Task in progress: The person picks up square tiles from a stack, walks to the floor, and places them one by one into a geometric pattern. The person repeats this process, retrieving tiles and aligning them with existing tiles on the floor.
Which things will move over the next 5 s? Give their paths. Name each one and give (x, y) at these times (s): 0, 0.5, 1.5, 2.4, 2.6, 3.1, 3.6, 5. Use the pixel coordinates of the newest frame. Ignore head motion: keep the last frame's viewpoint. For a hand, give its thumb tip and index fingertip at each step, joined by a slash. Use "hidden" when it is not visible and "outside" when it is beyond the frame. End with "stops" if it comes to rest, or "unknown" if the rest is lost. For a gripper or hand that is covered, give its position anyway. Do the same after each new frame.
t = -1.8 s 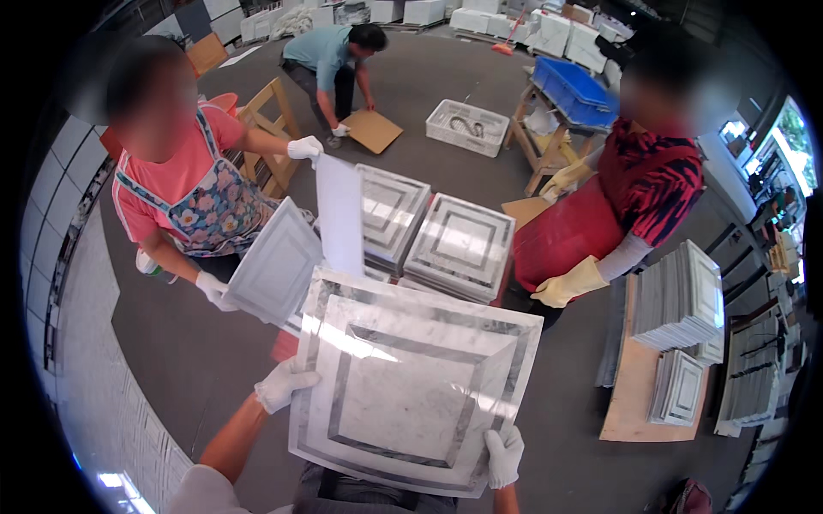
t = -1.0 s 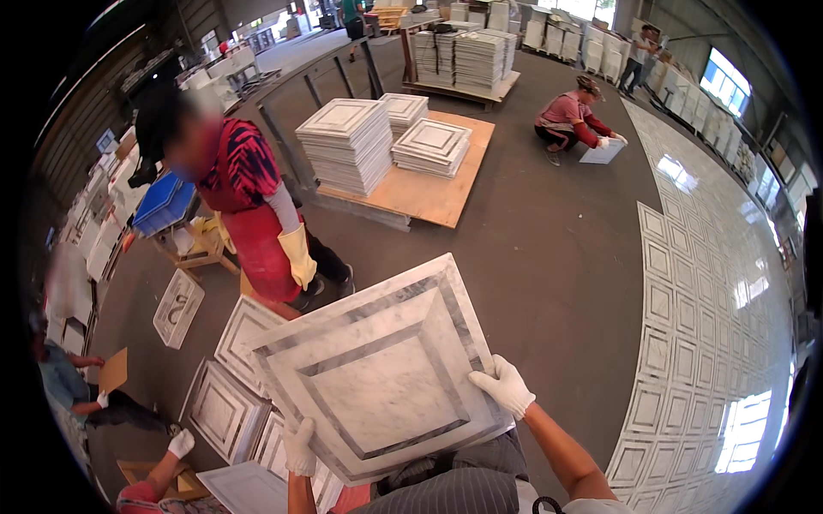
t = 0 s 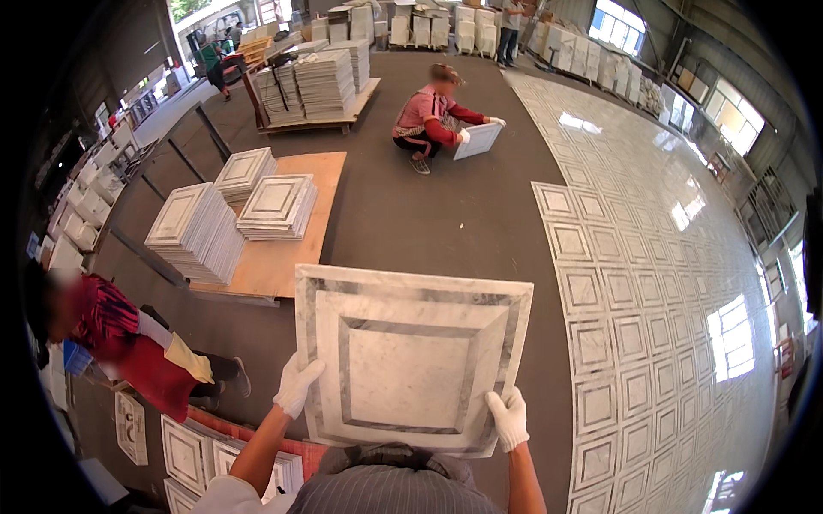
square marble tile with grey frame pattern: (406, 370) (447, 260) (489, 186) (492, 164) (492, 166) (482, 164) (469, 172) (477, 153)
left hand: (321, 362)/(319, 350) (366, 241)/(367, 232) (411, 172)/(405, 161) (435, 132)/(429, 129) (438, 133)/(432, 131) (419, 134)/(412, 139) (406, 144)/(406, 155) (435, 132)/(437, 139)
right hand: (489, 394)/(492, 393) (513, 314)/(519, 310) (542, 208)/(542, 205) (537, 197)/(534, 194) (537, 199)/(533, 196) (526, 192)/(529, 194) (521, 190)/(525, 193) (531, 162)/(524, 167)

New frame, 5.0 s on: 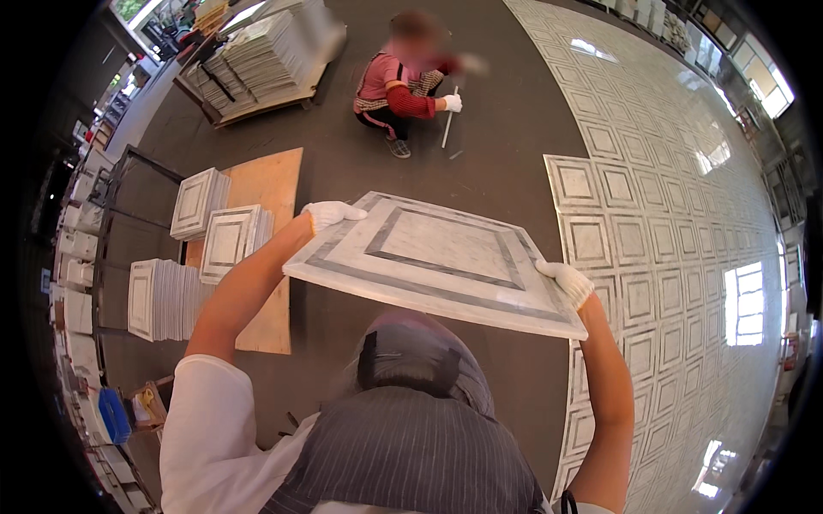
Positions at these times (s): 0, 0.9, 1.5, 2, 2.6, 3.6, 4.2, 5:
square marble tile with grey frame pattern: (440, 254) (439, 274) (437, 254) (429, 255) (430, 253) (503, 280) (531, 238) (592, 138)
left hand: (364, 216)/(371, 223) (369, 234)/(377, 240) (365, 239)/(379, 250) (356, 237)/(371, 249) (337, 231)/(349, 235) (482, 277)/(470, 258) (512, 173)/(523, 178) (559, 82)/(559, 86)
right hand: (538, 264)/(525, 269) (538, 288)/(523, 290) (524, 292)/(535, 292) (549, 272)/(528, 283) (546, 273)/(535, 283) (555, 291)/(533, 289) (572, 266)/(550, 258) (646, 206)/(631, 208)

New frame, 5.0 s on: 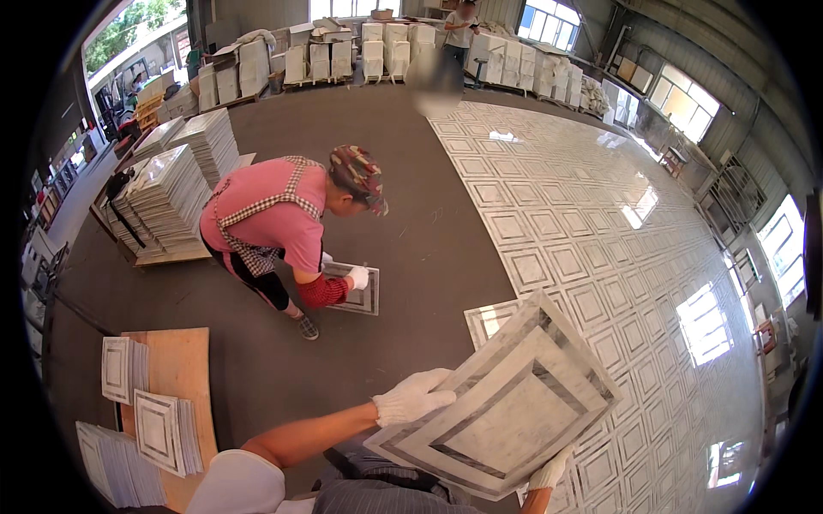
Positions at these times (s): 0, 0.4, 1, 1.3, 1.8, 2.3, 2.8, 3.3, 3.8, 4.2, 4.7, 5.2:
square marble tile with grey frame pattern: (504, 409) (533, 358) (540, 320) (539, 300) (537, 267) (518, 246) (497, 256) (493, 269) stops
left hand: (454, 397)/(457, 382) (497, 319)/(492, 308) (523, 261)/(520, 262) (531, 257)/(526, 257) (524, 239)/(515, 241) (490, 234)/(482, 236) (466, 244)/(459, 245) (467, 255)/(462, 256) stops
right hand: (571, 445)/(555, 436) (592, 404)/(580, 403) (562, 391)/(554, 394) (552, 375)/(545, 377) (544, 326)/(542, 334) (515, 300)/(507, 308) (493, 294)/(488, 301) (488, 303)/(484, 308) (488, 308)/(483, 312) (498, 302)/(496, 311) (491, 306)/(492, 313) (489, 309)/(489, 317)

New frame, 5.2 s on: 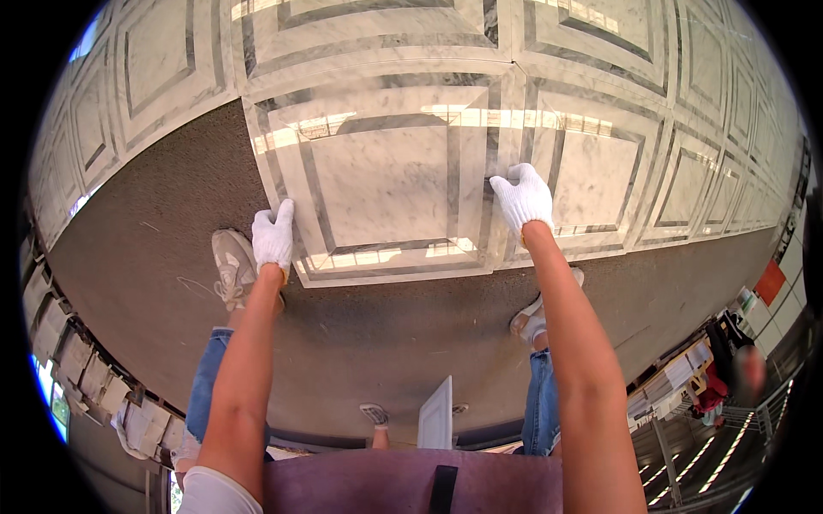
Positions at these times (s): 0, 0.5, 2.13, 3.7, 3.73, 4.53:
square marble tile with grey frame pattern: (383, 182) (390, 183) (382, 186) (416, 237) stops
left hand: (287, 203)/(276, 217) (271, 200)/(266, 217) (289, 194)/(274, 204) outside outside outside
right hand: (495, 180)/(512, 177) (497, 188)/(504, 176) (480, 248)/(473, 266) (623, 465)/(617, 462) (615, 472)/(609, 470) (591, 500)/(583, 499)

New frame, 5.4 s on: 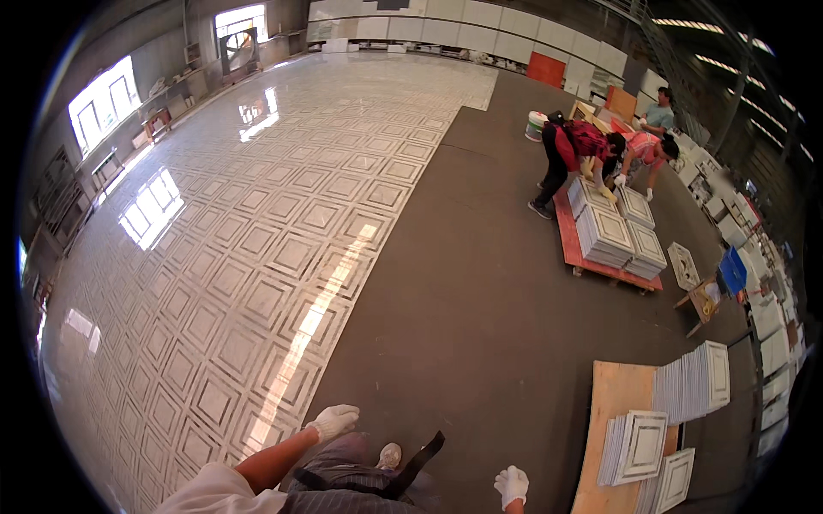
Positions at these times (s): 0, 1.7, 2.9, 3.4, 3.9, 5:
left hand: (356, 416)/(358, 413) (493, 246)/(491, 248) (603, 238)/(602, 241) (609, 235)/(606, 238) (596, 239)/(586, 238) (599, 224)/(597, 231)
right hand: (512, 468)/(507, 468) (605, 228)/(602, 231) (660, 249)/(658, 253) (637, 244)/(637, 247) (627, 250)/(630, 254) (631, 239)/(630, 243)

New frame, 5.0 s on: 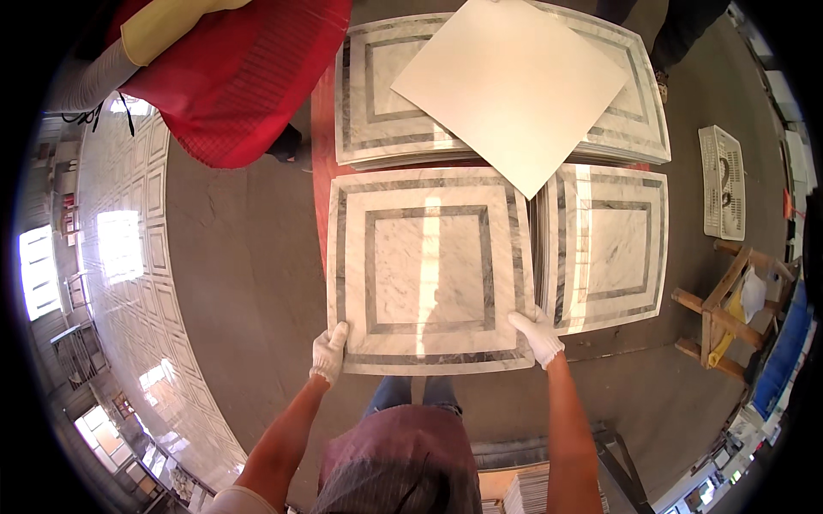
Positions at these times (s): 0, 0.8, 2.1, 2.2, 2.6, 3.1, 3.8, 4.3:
square marble tile with grey frame pattern: (430, 270) (424, 289) (434, 236) (428, 240) (429, 243) (418, 249) (414, 277) (394, 297)
white separator sheet: hidden hidden (670, 426) (697, 410) (752, 351) hidden hidden hidden
left hand: (344, 323)/(348, 334) (255, 279)/(249, 257) (336, 255)/(323, 234) (334, 256)/(320, 236) (336, 264)/(321, 245) (343, 268)/(321, 246) (343, 284)/(327, 266) (357, 363)/(332, 328)
right hand: (515, 316)/(516, 309) (603, 278)/(574, 263) (744, 426)/(755, 388) (772, 386)/(779, 351) unknown

